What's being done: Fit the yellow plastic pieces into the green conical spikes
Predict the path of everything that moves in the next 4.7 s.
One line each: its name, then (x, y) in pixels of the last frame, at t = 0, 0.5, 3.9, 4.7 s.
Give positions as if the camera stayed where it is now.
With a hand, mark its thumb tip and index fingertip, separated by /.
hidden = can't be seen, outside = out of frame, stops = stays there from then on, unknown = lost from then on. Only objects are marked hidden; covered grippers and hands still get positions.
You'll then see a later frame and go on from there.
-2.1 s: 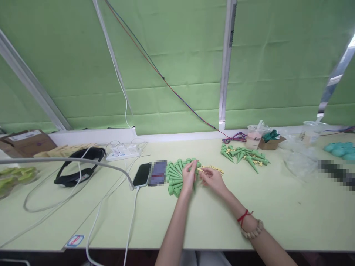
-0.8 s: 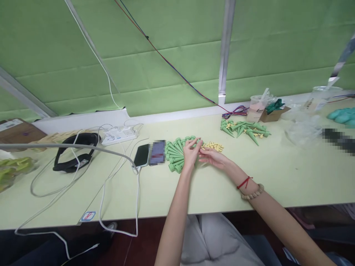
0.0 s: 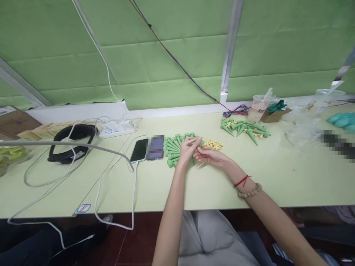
small yellow plastic piece: (198, 149) (200, 149) (205, 141) hidden
right hand: (196, 149)/(196, 152) (199, 149)/(199, 149) (204, 142)/(204, 140) (247, 142)/(246, 140)

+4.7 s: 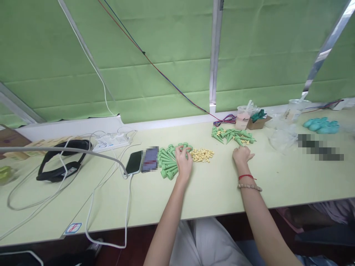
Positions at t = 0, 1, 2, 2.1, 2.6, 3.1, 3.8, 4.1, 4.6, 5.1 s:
green conical spike: hidden (223, 145) (194, 154) (193, 154) (191, 152) (191, 154) (193, 152) (196, 152) (198, 155) (197, 159)
left hand: (186, 153)/(191, 149) (186, 150)/(190, 149) (195, 149)/(194, 146) (192, 148)/(191, 144) (194, 147)/(192, 143) (193, 146)/(193, 147) (197, 148)/(195, 145) (199, 148)/(200, 151) (199, 147)/(203, 155) (200, 149)/(202, 157)
right hand: (237, 149)/(236, 147) (227, 144)/(226, 143) (194, 155)/(195, 152) (195, 151)/(197, 150) (196, 149)/(196, 149) (195, 152)/(197, 154) unknown

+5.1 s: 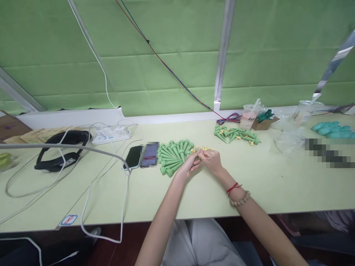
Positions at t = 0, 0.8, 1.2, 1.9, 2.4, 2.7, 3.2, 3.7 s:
green conical spike: (198, 157) (193, 153) (193, 152) (192, 150) (193, 150) (192, 151) (192, 151) (195, 163)
left hand: (202, 147)/(204, 156) (197, 145)/(191, 140) (198, 147)/(192, 140) (198, 146)/(193, 141) (197, 148)/(194, 141) (197, 148)/(195, 142) (198, 147)/(193, 145) (198, 149)/(196, 151)
right hand: (200, 151)/(206, 161) (199, 146)/(200, 152) (198, 147)/(198, 147) (197, 146)/(198, 150) (197, 150)/(199, 153) (197, 150)/(202, 154) (198, 148)/(199, 156) (200, 149)/(197, 161)

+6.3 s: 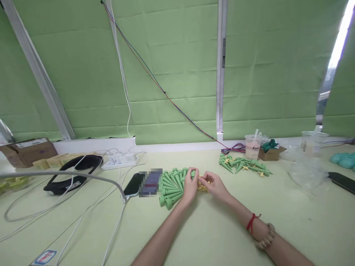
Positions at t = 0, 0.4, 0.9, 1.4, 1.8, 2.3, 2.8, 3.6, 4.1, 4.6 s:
right hand: (199, 178)/(203, 183) (200, 180)/(201, 188) (198, 177)/(197, 182) (198, 178)/(202, 184) (199, 177)/(203, 182) (200, 177)/(202, 183) (199, 178)/(199, 181) (198, 178)/(198, 177) stops

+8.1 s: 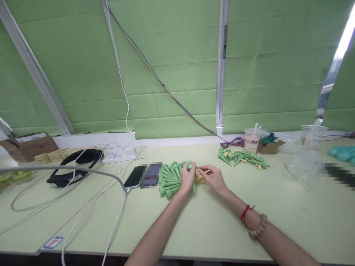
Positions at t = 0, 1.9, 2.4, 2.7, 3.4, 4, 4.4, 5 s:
small yellow plastic piece: (197, 171) (202, 172) (197, 170) (199, 172) (198, 172) (200, 174) (204, 176) (198, 171)
left hand: (196, 162)/(196, 166) (192, 160)/(193, 166) (192, 161)/(196, 168) (195, 161)/(197, 169) (195, 161)/(197, 168) (200, 166)/(202, 172) (204, 169)/(206, 173) (196, 161)/(200, 167)
right hand: (199, 169)/(197, 170) (203, 171)/(201, 172) (196, 172)/(197, 171) (197, 174)/(198, 174) (198, 168)/(198, 175) (198, 176)/(197, 179) (197, 183)/(200, 179) (196, 172)/(197, 170)

